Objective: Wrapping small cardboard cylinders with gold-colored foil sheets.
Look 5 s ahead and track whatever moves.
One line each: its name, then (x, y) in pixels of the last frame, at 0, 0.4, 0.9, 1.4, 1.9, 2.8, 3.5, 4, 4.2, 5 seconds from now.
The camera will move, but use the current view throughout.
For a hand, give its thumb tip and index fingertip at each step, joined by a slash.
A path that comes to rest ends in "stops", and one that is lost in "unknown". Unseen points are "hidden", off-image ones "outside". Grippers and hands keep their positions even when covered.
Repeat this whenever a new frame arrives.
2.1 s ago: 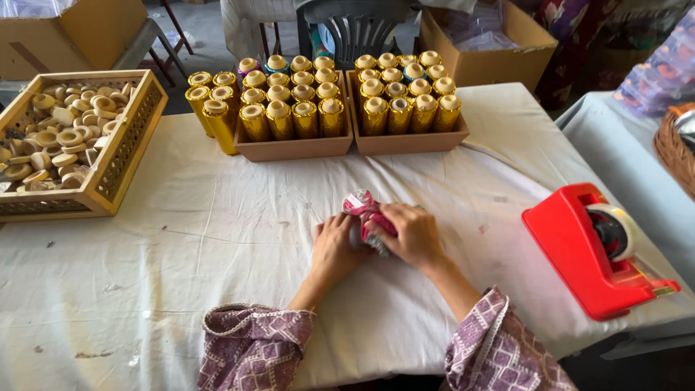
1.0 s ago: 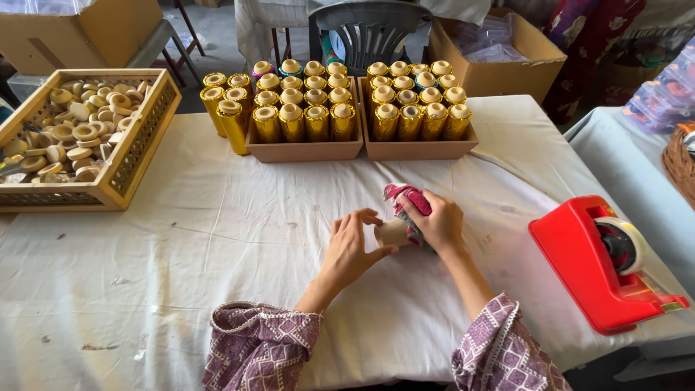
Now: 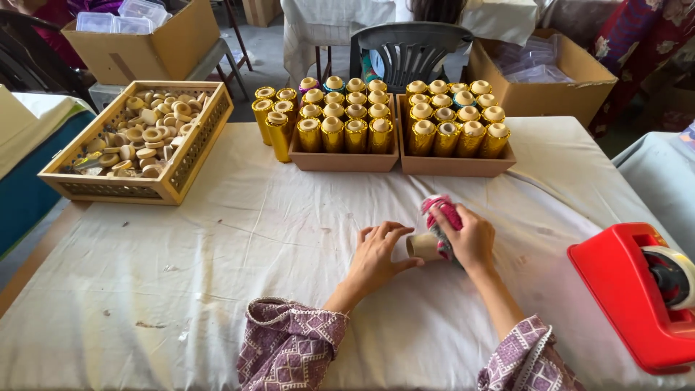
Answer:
plain cardboard cylinder: (427, 245) (428, 246) (429, 247) (422, 245) (403, 248) (407, 251) (417, 249) (424, 249) (413, 249) (411, 248)
pink and grey patterned cloth: (443, 222) (412, 229) (446, 220) (437, 229) (413, 232) (415, 229) (409, 235) (442, 223) (417, 234) (418, 231)
left hand: (422, 263)/(411, 228) (407, 262)/(402, 230) (419, 259)/(410, 233) (413, 263)/(411, 230) (399, 262)/(396, 229) (406, 258)/(401, 226) (406, 267)/(401, 233) (421, 259)/(408, 234) (412, 264)/(404, 235) (412, 261)/(404, 230)
right hand: (430, 214)/(449, 218) (397, 240)/(418, 224) (436, 210)/(455, 220) (422, 224)/(444, 226) (398, 244)/(420, 226) (399, 237)/(423, 222) (393, 244)/(413, 223) (428, 217)/(452, 227) (403, 235)/(422, 217) (406, 235)/(424, 221)

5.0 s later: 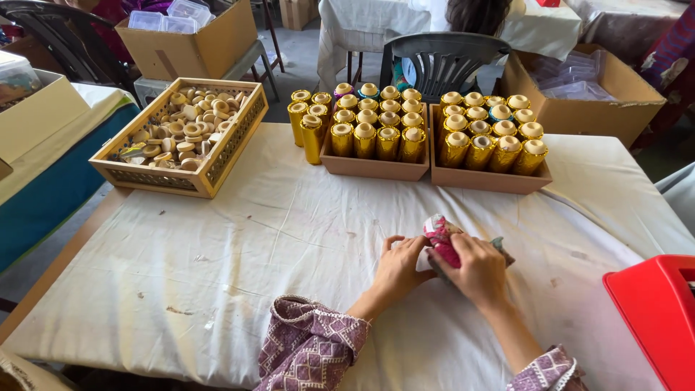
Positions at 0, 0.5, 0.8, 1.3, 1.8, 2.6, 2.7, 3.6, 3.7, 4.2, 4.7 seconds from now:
plain cardboard cylinder: (437, 261) (455, 260) (446, 260) (451, 264) (431, 266) (448, 263) (446, 263) (441, 257) (443, 259) (427, 262) (436, 263)
pink and grey patterned cloth: (445, 244) (476, 241) (451, 246) (466, 245) (437, 247) (458, 244) (458, 244) (452, 241) (451, 247) (437, 247) (451, 242)
right hand: (433, 248)/(453, 234) (463, 234)/(482, 238) (448, 240)/(462, 234) (459, 241)/(466, 233) (425, 254)/(448, 232) (449, 239)/(466, 240) (447, 240)/(463, 239) (451, 238)/(464, 234) (445, 243)/(455, 234) (427, 246)/(443, 232) (443, 235)/(462, 242)

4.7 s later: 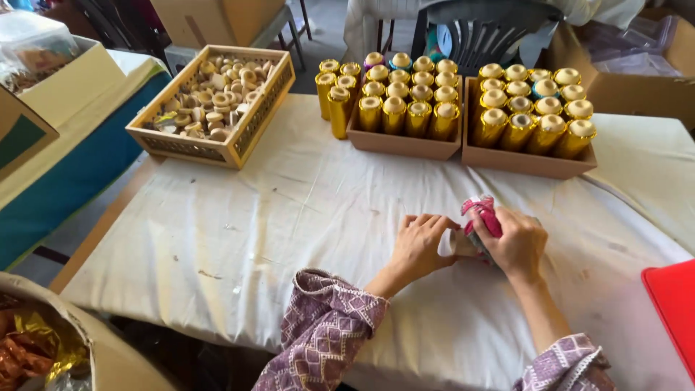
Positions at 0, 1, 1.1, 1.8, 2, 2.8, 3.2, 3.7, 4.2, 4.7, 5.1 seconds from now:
plain cardboard cylinder: (465, 243) (463, 246) (477, 244) (467, 239) (456, 243) (454, 242) (474, 236) (463, 240) (460, 248) (484, 244) (458, 247)
pink and grey patterned cloth: (482, 223) (478, 229) (500, 228) (504, 212) (474, 219) (458, 222) (503, 210) (484, 224) (471, 220) (502, 218) (467, 220)
left hand: (457, 266)/(457, 232) (465, 260)/(450, 219) (468, 264)/(456, 222) (482, 254)/(450, 212) (475, 253)/(447, 210) (458, 254)/(452, 218) (470, 252)/(459, 220) (468, 260)/(455, 207) (468, 265)/(462, 232) (472, 258)/(463, 227) (463, 262)/(459, 228)
right hand: (474, 215)/(494, 223) (463, 226)/(484, 216) (488, 216)/(502, 215) (538, 206)/(501, 198) (462, 239)/(473, 206) (453, 229)/(472, 210) (494, 208)/(509, 210) (472, 216)/(491, 215) (463, 225)/(486, 229) (492, 203)/(508, 215) (456, 220)/(482, 211)

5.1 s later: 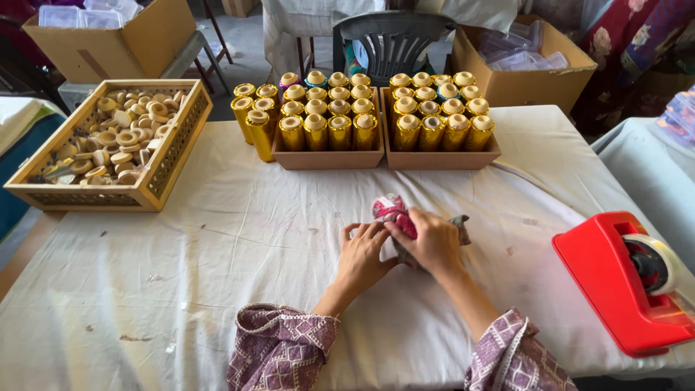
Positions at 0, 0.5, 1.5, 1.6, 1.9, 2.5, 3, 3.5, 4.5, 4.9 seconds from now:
plain cardboard cylinder: (394, 250) (417, 251) (396, 251) (395, 252) (421, 255) (401, 253) (423, 255) (411, 252) (403, 236) (401, 224)
pink and grey patterned cloth: (397, 223) (426, 217) (403, 225) (402, 223) (427, 219) (403, 221) (438, 216) (416, 217) (430, 217) (430, 221)
left hand: (401, 263)/(392, 231) (409, 264)/(399, 241) (404, 265)/(396, 232) (403, 264)/(395, 230) (414, 275)/(406, 234) (411, 268)/(398, 232) (419, 273)/(407, 239) (409, 270)/(404, 234) (409, 257)/(396, 221) (390, 238)/(391, 211)
right hand: (388, 225)/(410, 211) (414, 208)/(434, 211) (391, 225)/(412, 214) (389, 224)/(411, 212) (414, 208)/(431, 214) (394, 222)/(415, 213) (425, 201)/(437, 205) (402, 216)/(423, 216) (427, 220)/(429, 204) (427, 219)/(427, 197)

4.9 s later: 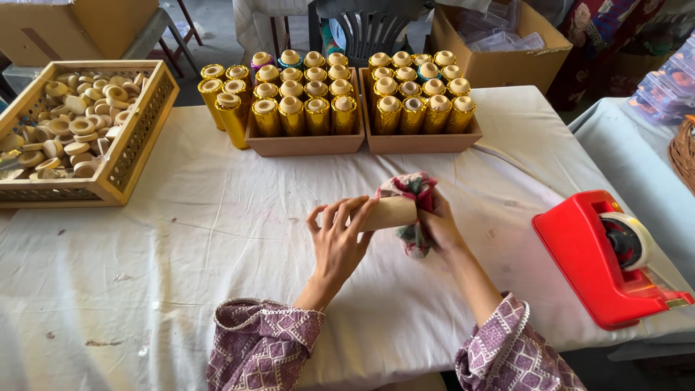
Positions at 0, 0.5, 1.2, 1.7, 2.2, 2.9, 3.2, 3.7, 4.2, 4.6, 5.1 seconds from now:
plain cardboard cylinder: (383, 213) (383, 218) (355, 207) (369, 212) (393, 229) (395, 231) (396, 225) (395, 221) stops
pink and grey patterned cloth: (413, 207) (401, 207) (400, 235) (492, 187) (514, 190) (509, 188) (510, 191) (517, 192) (511, 196) stops
left hand: (373, 228)/(373, 200) (381, 236)/(371, 196) (364, 220)/(367, 205) (384, 226)/(362, 195) (402, 250)/(391, 211) (393, 258)/(385, 212) (391, 254)/(384, 218) (390, 248)/(379, 215) (386, 247)/(377, 203) (383, 252)/(372, 216) outside/(415, 270)
right hand: (410, 206)/(409, 184) (398, 214)/(400, 205) (388, 211)/(382, 199) (479, 169)/(511, 169) (483, 175)/(554, 169) (472, 185)/(521, 166) (460, 195)/(504, 166) (490, 197)/(505, 177) (388, 250)/(387, 204) (391, 255)/(384, 216) (393, 255)/(385, 205)

